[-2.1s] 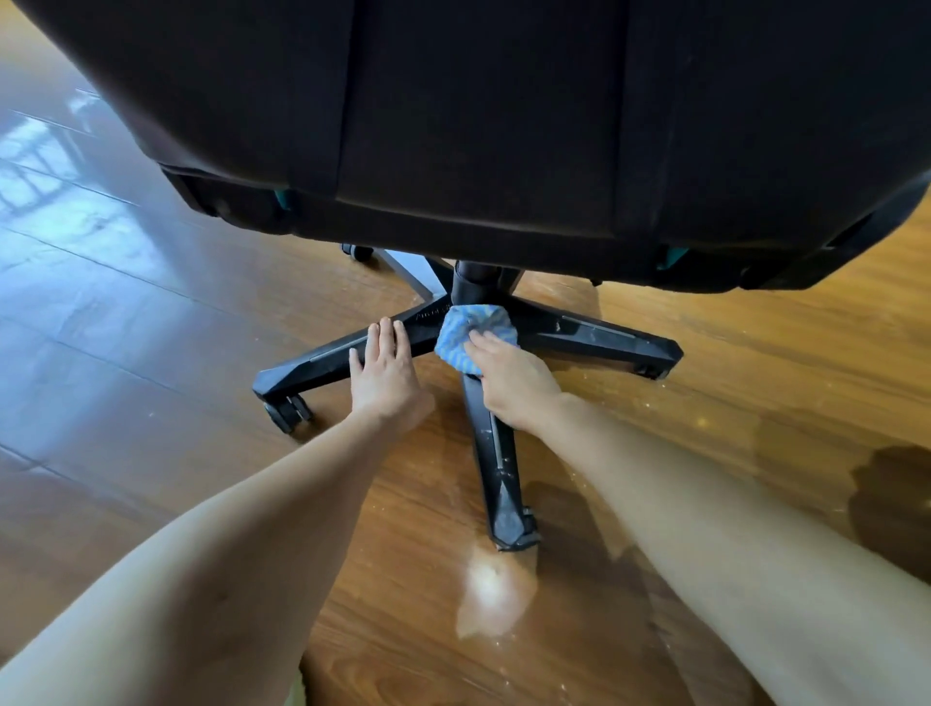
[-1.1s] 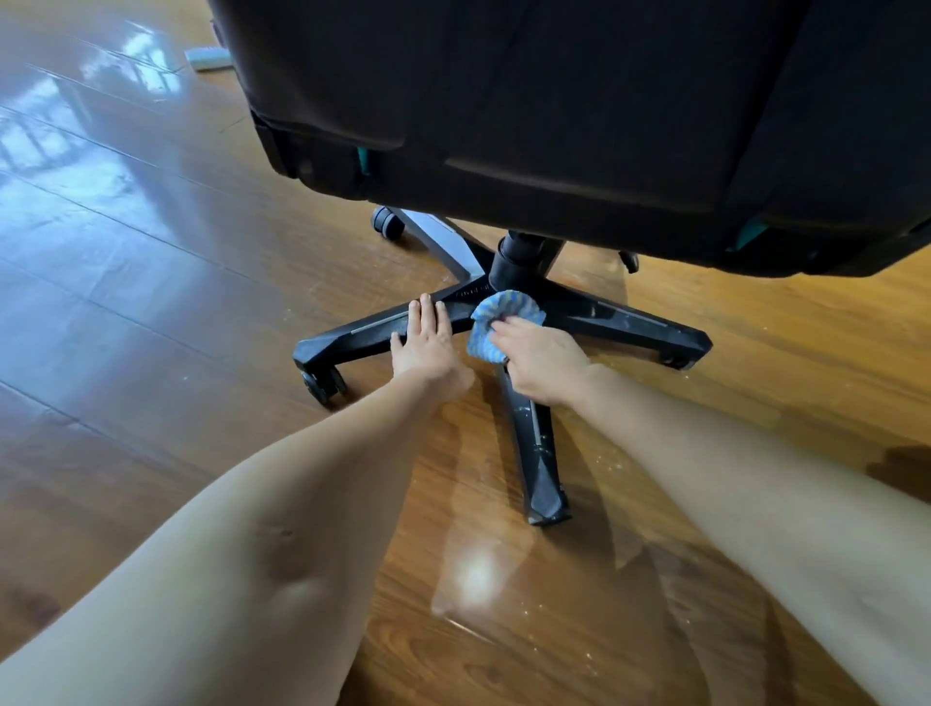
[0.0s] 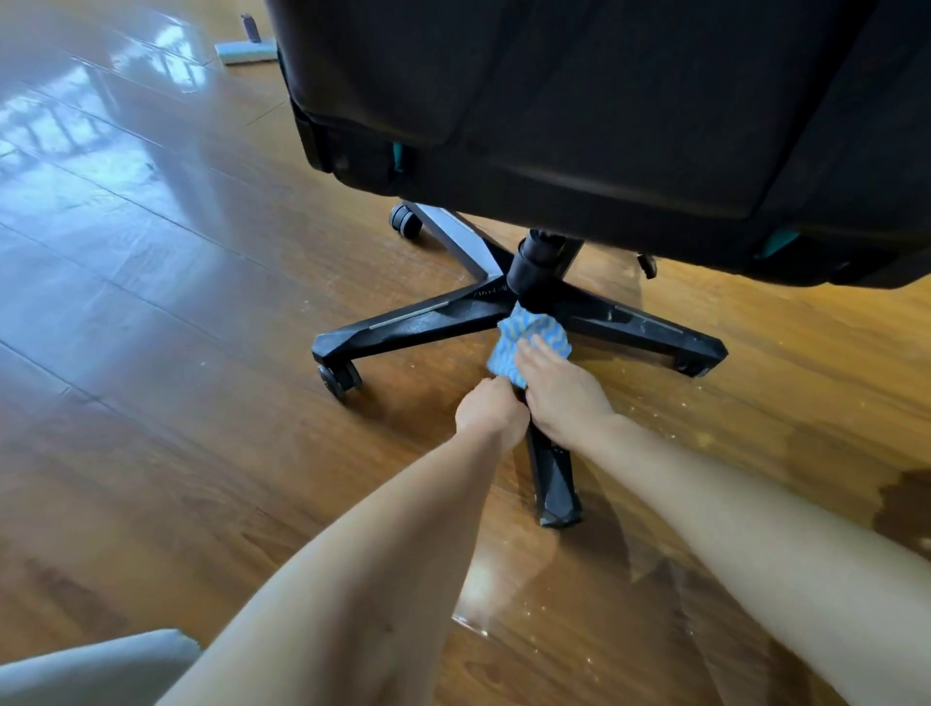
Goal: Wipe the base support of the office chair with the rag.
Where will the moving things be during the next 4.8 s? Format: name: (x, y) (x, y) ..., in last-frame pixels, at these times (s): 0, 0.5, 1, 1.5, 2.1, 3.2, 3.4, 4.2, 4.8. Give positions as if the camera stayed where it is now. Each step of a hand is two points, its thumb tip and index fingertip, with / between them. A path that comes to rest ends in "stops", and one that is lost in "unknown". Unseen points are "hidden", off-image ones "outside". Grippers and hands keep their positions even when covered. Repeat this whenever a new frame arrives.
blue striped rag: (525, 341) (520, 339) (527, 353) (519, 375) (525, 399) (550, 475) (537, 383) (553, 429) (552, 449)
left hand: (504, 404)/(508, 401) (482, 419)/(493, 418) (486, 428)/(507, 417) (479, 420)/(496, 416) (490, 422)/(503, 429) (504, 406)/(513, 413) (516, 411)/(519, 411) (527, 398)/(523, 376) (514, 414)/(501, 395)
right hand: (533, 383)/(519, 343) (518, 387)/(518, 377) (509, 402)/(516, 397) (528, 416)/(521, 414) (548, 434)/(524, 431) (582, 512)/(543, 488) (582, 418)/(530, 373) (568, 494)/(520, 441) (564, 519)/(533, 463)

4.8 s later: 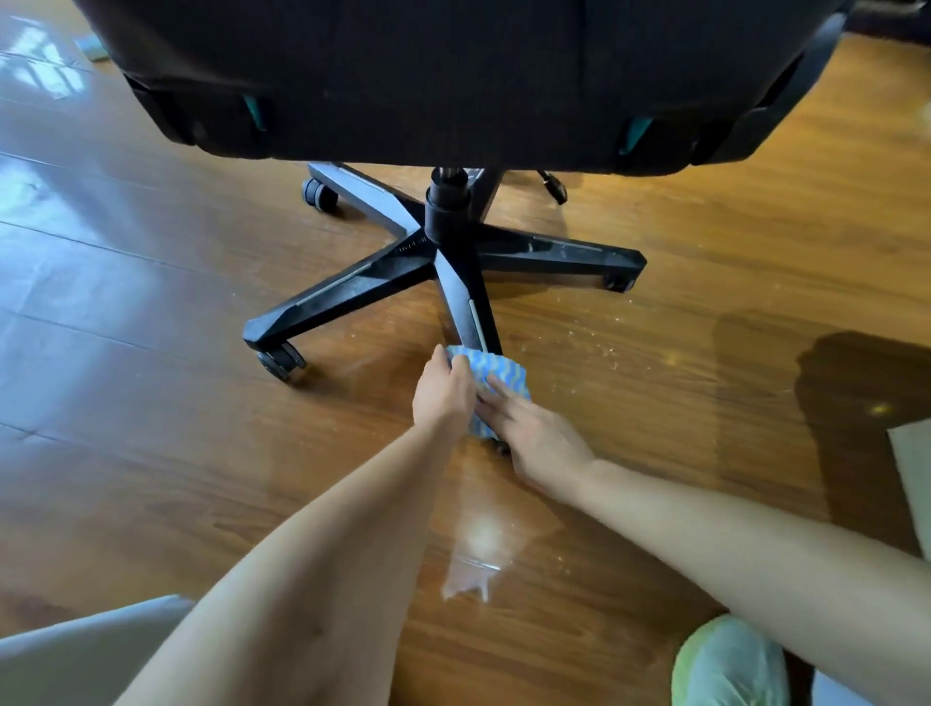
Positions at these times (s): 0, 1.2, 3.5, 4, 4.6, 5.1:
blue striped rag: (492, 381) (477, 267) (500, 292) (463, 272) (414, 246) (425, 297)
black office chair with wheeled base: (449, 221) (452, 222) (442, 255) (432, 254) (418, 252) (418, 252)
left hand: (452, 357)/(441, 344) (472, 341)/(453, 328) (417, 412)/(389, 372) unknown
right hand: (513, 442)/(476, 398) (491, 288)/(478, 280) (503, 247)/(502, 265) unknown

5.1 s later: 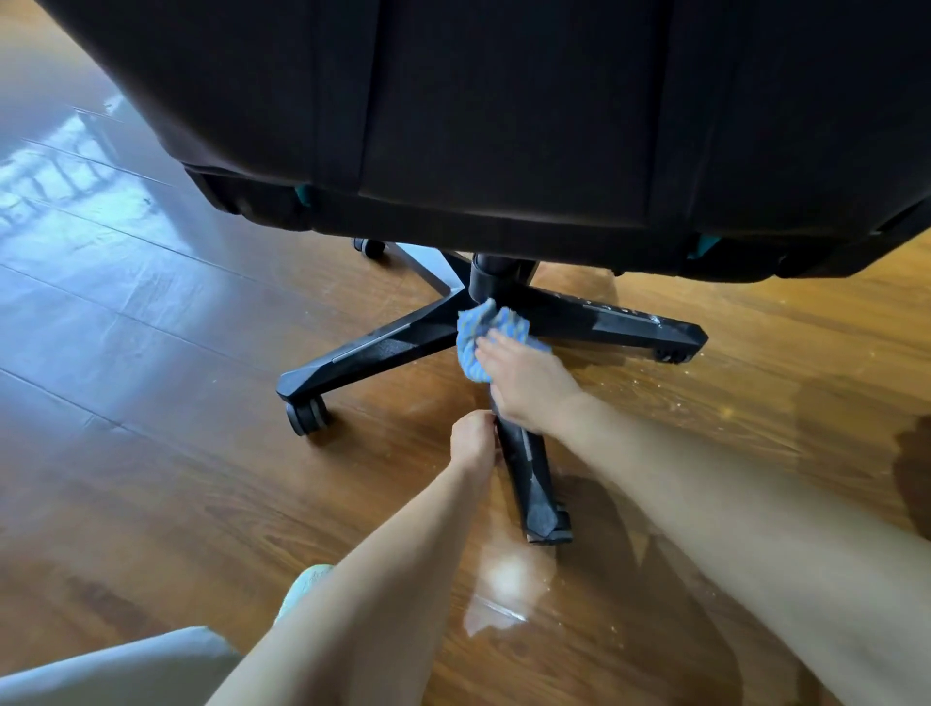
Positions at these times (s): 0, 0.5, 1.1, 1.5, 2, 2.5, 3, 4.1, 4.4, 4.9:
blue striped rag: (490, 338) (495, 374) (496, 402) (505, 411) (501, 388) (508, 395) (515, 430) (523, 477) (521, 472) (499, 332)
left hand: (492, 430)/(506, 426) (485, 433)/(502, 430) (452, 437)/(460, 429) (460, 427)/(463, 413) (470, 448)/(481, 413) (483, 438)/(490, 409) (479, 453)/(490, 421) (479, 411)/(487, 405) (474, 385)/(498, 407) (502, 402)/(495, 392)
right hand: (493, 376)/(476, 341) (520, 410)/(488, 379) (530, 435)/(484, 407) (552, 455)/(498, 417) (541, 435)/(496, 396) (550, 449)/(498, 404) (562, 473)/(509, 437) (573, 539)/(528, 503) (566, 516)/(527, 478) (536, 372)/(513, 326)

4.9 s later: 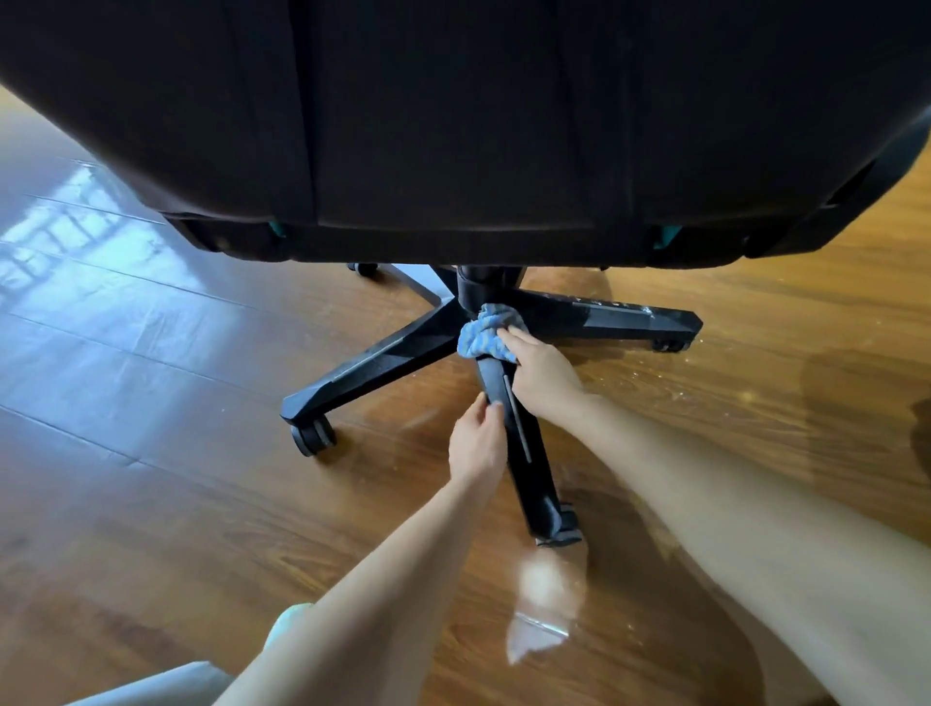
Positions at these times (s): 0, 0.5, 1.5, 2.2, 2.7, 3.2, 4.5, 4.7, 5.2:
blue striped rag: (489, 333) (484, 322) (474, 323) (512, 347) (554, 369) (527, 366) (550, 482) (551, 477) (458, 445)
left hand: (497, 402)/(491, 393) (511, 403)/(494, 372) (508, 392)/(484, 380) (508, 394)/(476, 385) (509, 394)/(475, 384) (507, 395)/(477, 386) (506, 419)/(486, 404) (495, 431)/(501, 397) (449, 457)/(434, 455)
right hand: (529, 370)/(503, 326) (505, 344)/(489, 311) (503, 330)/(491, 315) (535, 371)/(514, 358) (587, 369)/(580, 369) (542, 381)/(535, 360) (581, 523)/(547, 511) (585, 471)/(549, 468) (520, 392)/(520, 385)

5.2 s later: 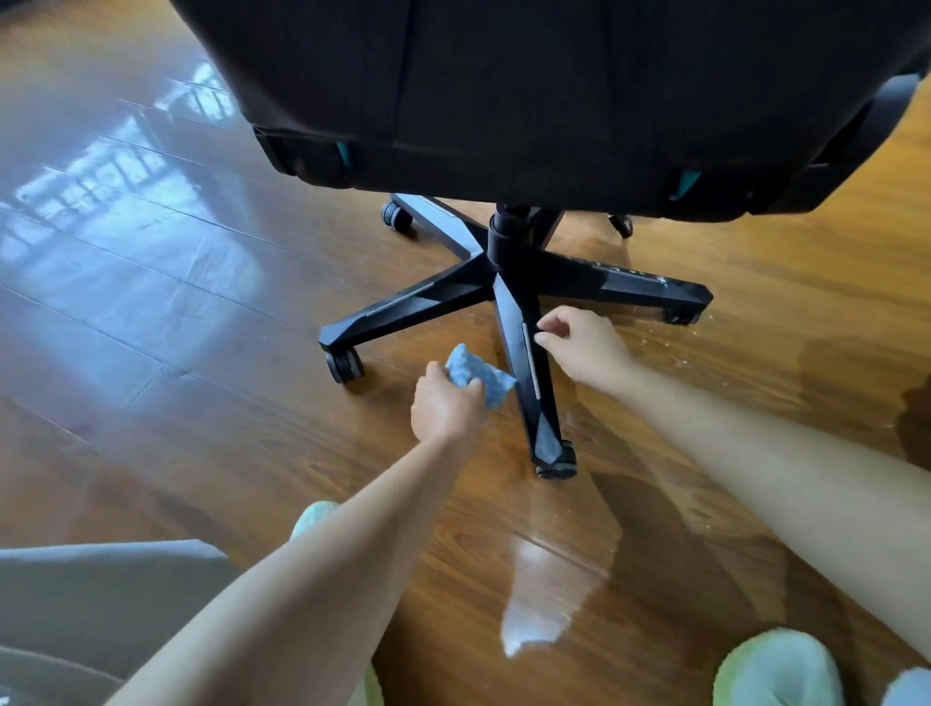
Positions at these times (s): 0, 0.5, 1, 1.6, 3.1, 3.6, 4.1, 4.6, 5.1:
blue striped rag: (479, 376) (510, 381) (510, 365) (494, 293) hidden (554, 324) (514, 258) (510, 309) (514, 331)
black office chair with wheeled base: (511, 247) (511, 247) (511, 247) (511, 245) (506, 255) (494, 256) stops
left hand: (470, 385)/(457, 383) (513, 405)/(520, 393) (515, 391)/(515, 379) (492, 323)/(504, 315) (456, 387)/(439, 328) (395, 344)/(388, 304) (508, 360)/(513, 380) (507, 357)/(483, 331) (508, 359)/(483, 331)
right hand: (538, 333)/(539, 329) (558, 379)/(547, 361) (539, 375)/(547, 361) (538, 370)/(538, 362) unknown

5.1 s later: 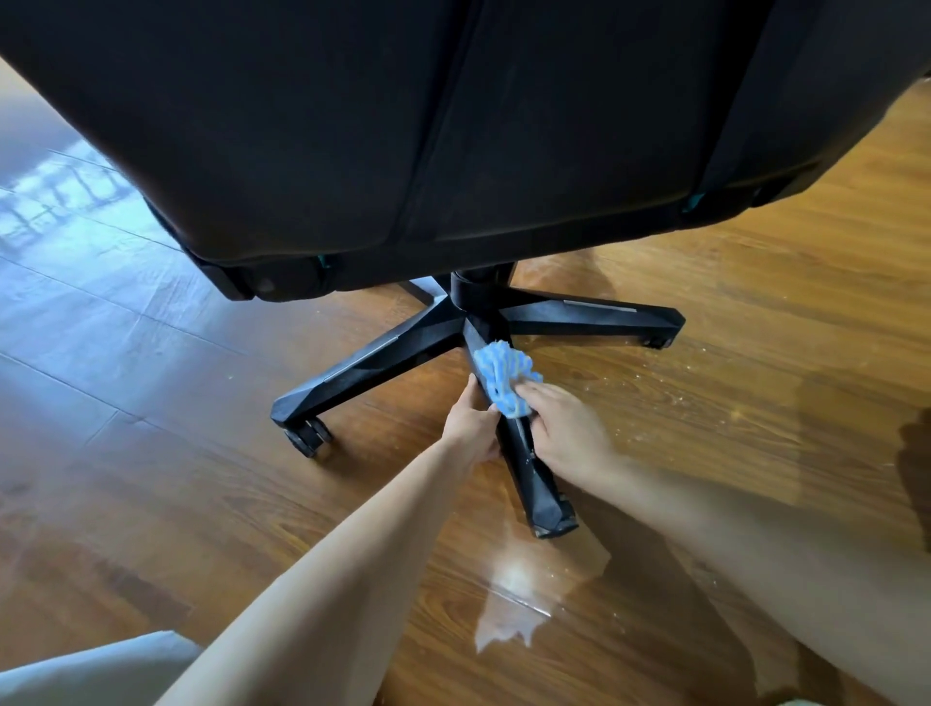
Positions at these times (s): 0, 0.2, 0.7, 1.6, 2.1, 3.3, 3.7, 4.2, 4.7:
blue striped rag: (506, 376) (492, 351) (500, 380) (483, 338) (481, 337) (503, 398) (523, 439) (512, 403) (505, 383)
left hand: (499, 404)/(472, 373) (500, 402)/(471, 373) (495, 408)/(483, 371) (497, 405)/(473, 375) (499, 405)/(472, 374) (498, 430)/(499, 446) (484, 441)/(489, 438) (499, 428)/(497, 441) (504, 425)/(504, 449)
right hand: (546, 414)/(516, 383) (531, 380)/(506, 349) (539, 409)/(511, 375) (510, 361)/(487, 329) (501, 364)/(492, 330) (537, 425)/(513, 398) (564, 485)/(537, 451) (550, 441)/(528, 410) (537, 405)/(520, 379)

